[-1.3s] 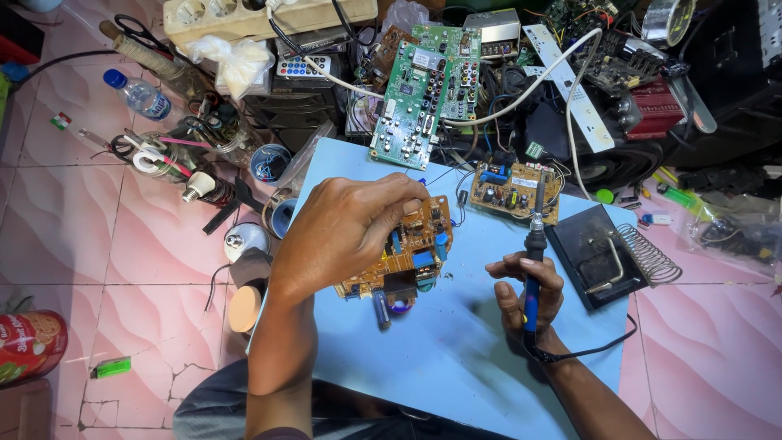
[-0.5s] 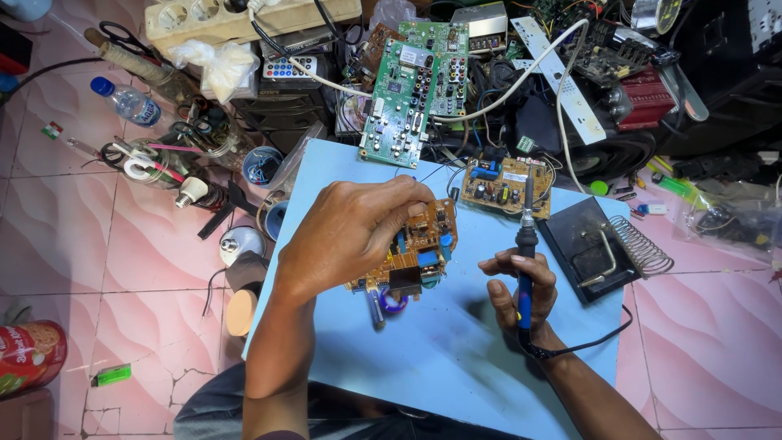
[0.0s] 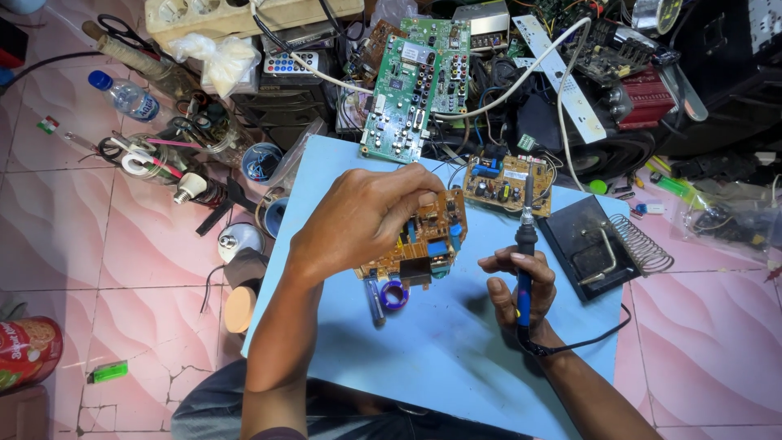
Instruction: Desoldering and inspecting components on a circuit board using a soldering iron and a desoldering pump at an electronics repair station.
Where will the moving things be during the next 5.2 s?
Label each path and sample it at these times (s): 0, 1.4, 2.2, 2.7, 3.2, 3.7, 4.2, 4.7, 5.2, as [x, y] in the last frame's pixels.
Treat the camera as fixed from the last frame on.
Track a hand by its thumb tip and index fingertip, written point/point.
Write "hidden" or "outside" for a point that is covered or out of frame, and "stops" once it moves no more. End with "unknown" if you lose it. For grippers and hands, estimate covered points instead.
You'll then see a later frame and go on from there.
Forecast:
large brown circuit board with blue components: [412, 237] [412, 241] [424, 232] [428, 234] [436, 238] [443, 252] [443, 260] stops
blue and black soldering iron: [525, 257] [529, 255] [534, 257] [538, 260] stops
left hand: [427, 196]/[438, 193] [435, 191]/[447, 195] [440, 178]/[453, 182] [444, 185]/[457, 188] [452, 191]/[466, 191] [455, 198]/[469, 194] [457, 219]/[469, 226] [463, 222]/[469, 225] [468, 221]/[469, 226]
right hand: [495, 281]/[514, 258] [498, 278]/[519, 254] [483, 288]/[523, 259] [482, 289]/[529, 259] [481, 289]/[531, 260] [490, 292]/[540, 262] stops

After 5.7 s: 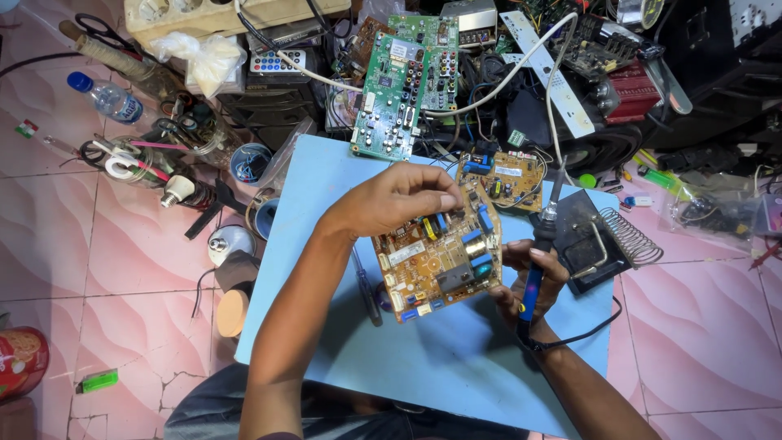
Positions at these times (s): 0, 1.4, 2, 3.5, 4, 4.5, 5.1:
large brown circuit board with blue components: [437, 253] [439, 253] [443, 242] [449, 227] stops
left hand: [455, 198]/[464, 206] [451, 204]/[459, 202] [452, 205]/[461, 202] [434, 212]/[429, 205] [440, 213]/[444, 206] [438, 219]/[417, 177] [440, 220]/[416, 187]
right hand: [494, 289]/[535, 255] [495, 286]/[529, 252] [494, 280]/[532, 250] [484, 267]/[525, 242] [481, 262]/[522, 239] [478, 265]/[521, 243] [479, 266]/[521, 246]

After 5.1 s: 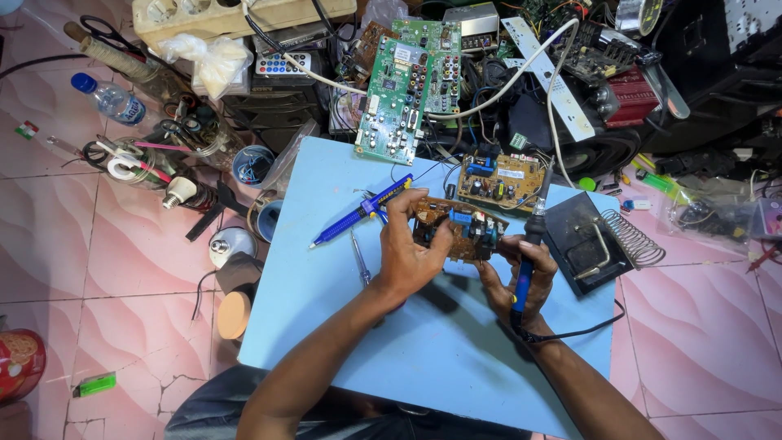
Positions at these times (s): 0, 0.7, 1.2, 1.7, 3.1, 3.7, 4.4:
blue and black soldering iron: [532, 247] [530, 247] [531, 246] [535, 247] [536, 251] [524, 264] [497, 257]
left hand: [446, 221]/[422, 188] [448, 221]/[425, 186] [441, 224]/[424, 183] [445, 222]/[428, 180] [446, 225]/[446, 183] [445, 233]/[450, 187] [429, 216]/[437, 195]
right hand: [483, 267]/[525, 247] [483, 266]/[525, 244] [487, 266]/[526, 245] [485, 266]/[529, 246] [482, 269]/[529, 252] [470, 278]/[515, 262] [455, 273]/[487, 254]

